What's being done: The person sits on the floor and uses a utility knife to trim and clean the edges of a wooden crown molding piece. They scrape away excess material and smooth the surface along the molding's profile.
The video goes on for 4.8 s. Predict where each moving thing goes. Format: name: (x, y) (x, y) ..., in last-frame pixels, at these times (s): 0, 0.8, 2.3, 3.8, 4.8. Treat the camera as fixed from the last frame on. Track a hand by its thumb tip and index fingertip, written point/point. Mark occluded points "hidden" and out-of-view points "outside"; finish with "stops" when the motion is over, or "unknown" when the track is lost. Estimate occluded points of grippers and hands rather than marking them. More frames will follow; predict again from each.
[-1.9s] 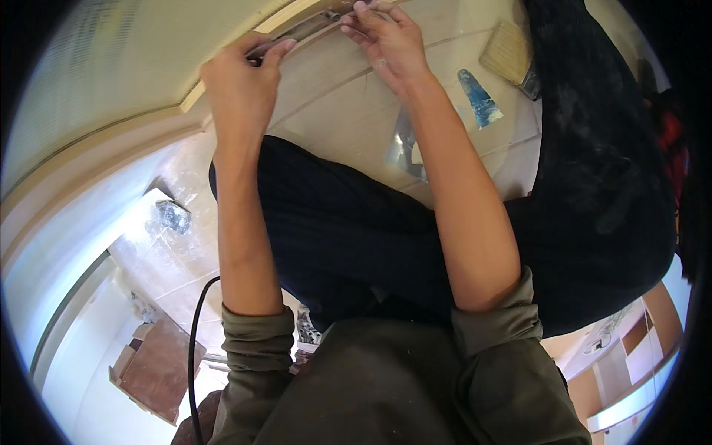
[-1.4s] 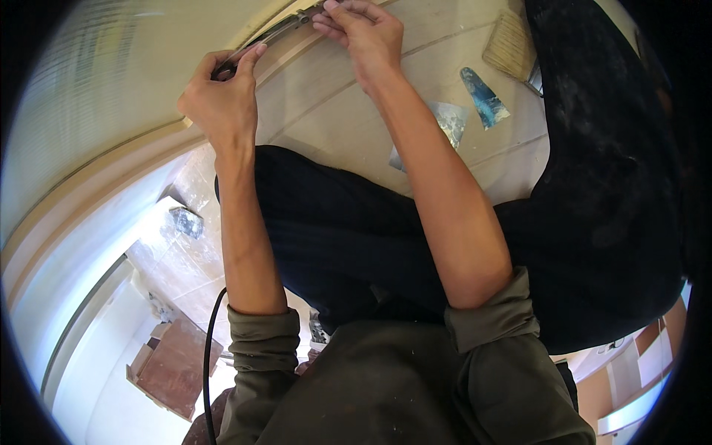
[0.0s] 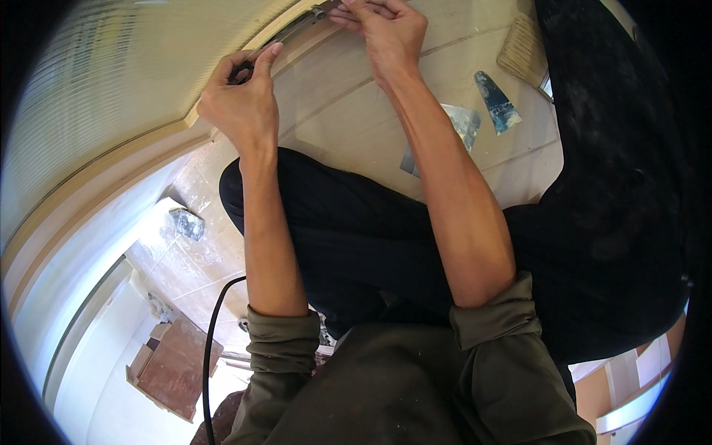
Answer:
metal utility knife: (295, 27) (306, 36) (288, 26) (244, 76) (247, 76)
left hand: (276, 47)/(256, 55) (287, 55)/(273, 66) (260, 54)/(246, 58) (229, 116)/(224, 114) (233, 113)/(225, 113)
right hand: outside (354, 5)/(356, 5) (354, 6)/(354, 5) (365, 1)/outside (355, 4)/outside

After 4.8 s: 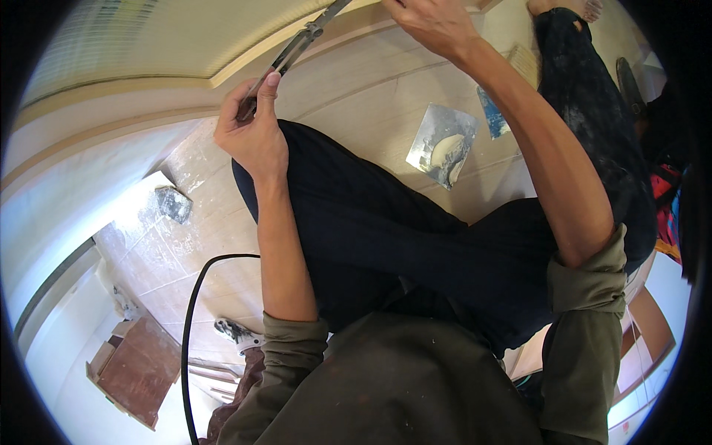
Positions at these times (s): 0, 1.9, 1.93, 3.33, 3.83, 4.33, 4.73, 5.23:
metal utility knife: (296, 47) (296, 46) (297, 46) (299, 47) (300, 47) (317, 41) (371, 28) outside
left hand: (273, 77)/(262, 77) (273, 77)/(264, 77) (273, 77)/(264, 77) (276, 77)/(267, 79) (276, 77)/(267, 77) (294, 70)/(287, 71) (348, 35)/(328, 34) outside
right hand: (397, 12)/(401, 7) (415, 6)/(422, 3) (412, 5)/(416, 1) (418, 6)/(427, 4) (406, 2)/outside (425, 5)/(424, 3) (422, 18)/(415, 20) (380, 7)/(378, 11)

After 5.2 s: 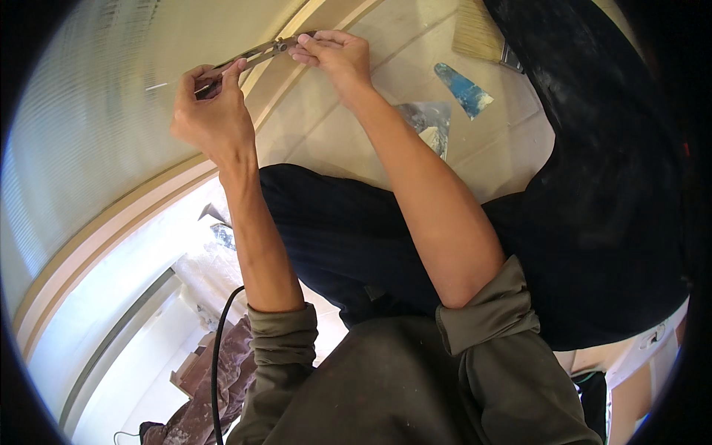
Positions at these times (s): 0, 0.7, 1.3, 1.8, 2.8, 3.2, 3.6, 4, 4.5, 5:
metal utility knife: (258, 56) (263, 48) (264, 44) (260, 54) (265, 46) (261, 50) (261, 47) (265, 70) (249, 114) (255, 87)
left hand: (241, 62)/(219, 70) (249, 47)/(224, 56) (246, 47)/(224, 54) (245, 52)/(223, 61) (246, 49)/(221, 57) (246, 49)/(222, 59) (246, 46)/(221, 55) (224, 91)/(219, 93) (209, 134)/(205, 135) (219, 99)/(214, 104)
right hand: (303, 37)/(313, 35) (308, 31)/(312, 35) (309, 31)/(312, 35) (305, 39)/(307, 43) (310, 33)/(311, 36) (308, 34)/(309, 40) (309, 32)/(309, 37) (356, 44)/(344, 44) (286, 84)/(279, 67) (331, 49)/(323, 54)

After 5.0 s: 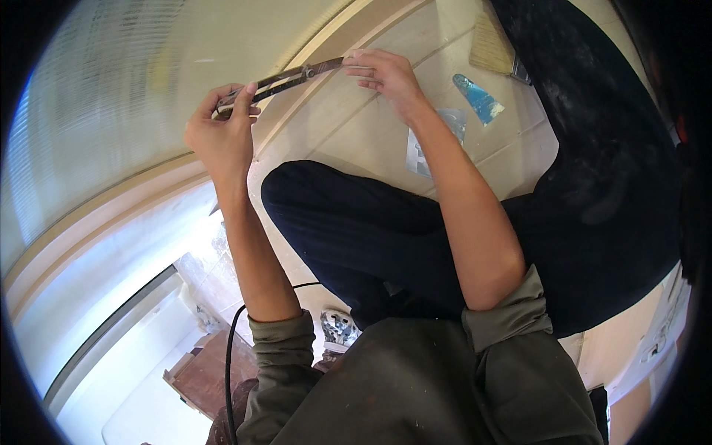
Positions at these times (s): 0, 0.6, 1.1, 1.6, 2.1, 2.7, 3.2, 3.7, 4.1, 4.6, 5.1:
metal utility knife: (285, 80) (294, 54) (290, 49) (291, 49) (300, 37) (295, 44) (301, 34) (302, 38) (322, 18) stops
left hand: (252, 85)/(245, 90) (279, 52)/(258, 55) (281, 45)/(258, 49) (282, 43)/(259, 47) (285, 35)/(263, 39) (284, 39)/(261, 43) (283, 35)/(261, 38) (291, 32)/(269, 37) (308, 18)/(279, 23) (311, 15)/(280, 20) (315, 11)/(285, 18)
right hand: (358, 51)/(349, 57) (328, 47)/(336, 50) (324, 44)/(334, 48) (325, 43)/(333, 47) (332, 34)/(338, 40) (330, 38)/(336, 45) (333, 32)/(340, 38) (338, 31)/(343, 36) (354, 15)/(362, 21) (353, 15)/(359, 21) (360, 11)/(365, 15)

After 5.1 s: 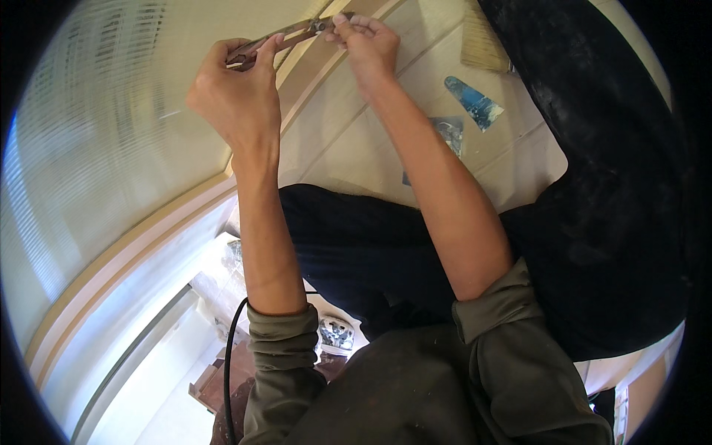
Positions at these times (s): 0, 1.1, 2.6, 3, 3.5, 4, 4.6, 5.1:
metal utility knife: (296, 33) (310, 13) (278, 181) (287, 194) (293, 192) (293, 189) (295, 188) (305, 188)
left hand: (284, 32)/(254, 44) (299, 16)/(265, 27) (261, 205)/(257, 216) (270, 217)/(268, 228) (275, 215)/(272, 224) (275, 212)/(273, 222) (276, 211)/(274, 219) (281, 213)/(284, 216)
right hand: (337, 17)/(344, 21) (350, 2)/(354, 5) (326, 57)/(324, 22) (357, 18)/(367, 4) outside/(356, 3) outside/(369, 5) outside (389, 14)/(383, 13)

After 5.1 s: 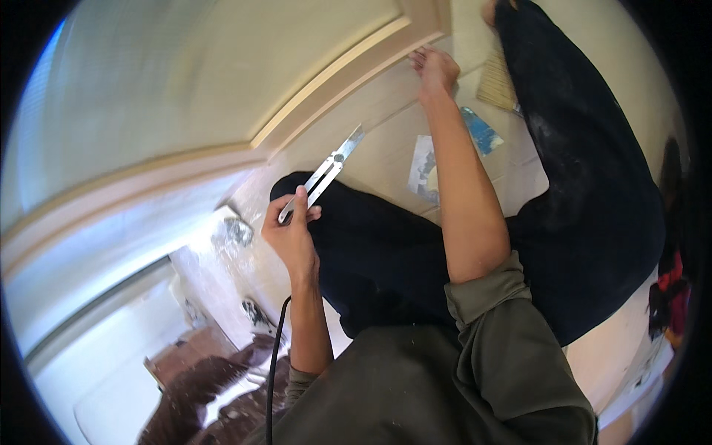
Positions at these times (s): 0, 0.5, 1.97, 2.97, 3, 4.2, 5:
metal utility knife: (326, 172) (346, 120) (360, 48) (354, 54) (354, 54) (352, 58) (352, 61)
left hand: (300, 189)/(300, 194) (331, 139)/(336, 142) (363, 64)/(366, 62) (360, 68)/(364, 66) (360, 68)/(364, 65) (355, 72)/(361, 69) (354, 73)/(361, 71)
right hand: (425, 46)/(420, 45) (354, 64)/(356, 79) (377, 39)/(354, 44) (354, 47)/(343, 48) stops

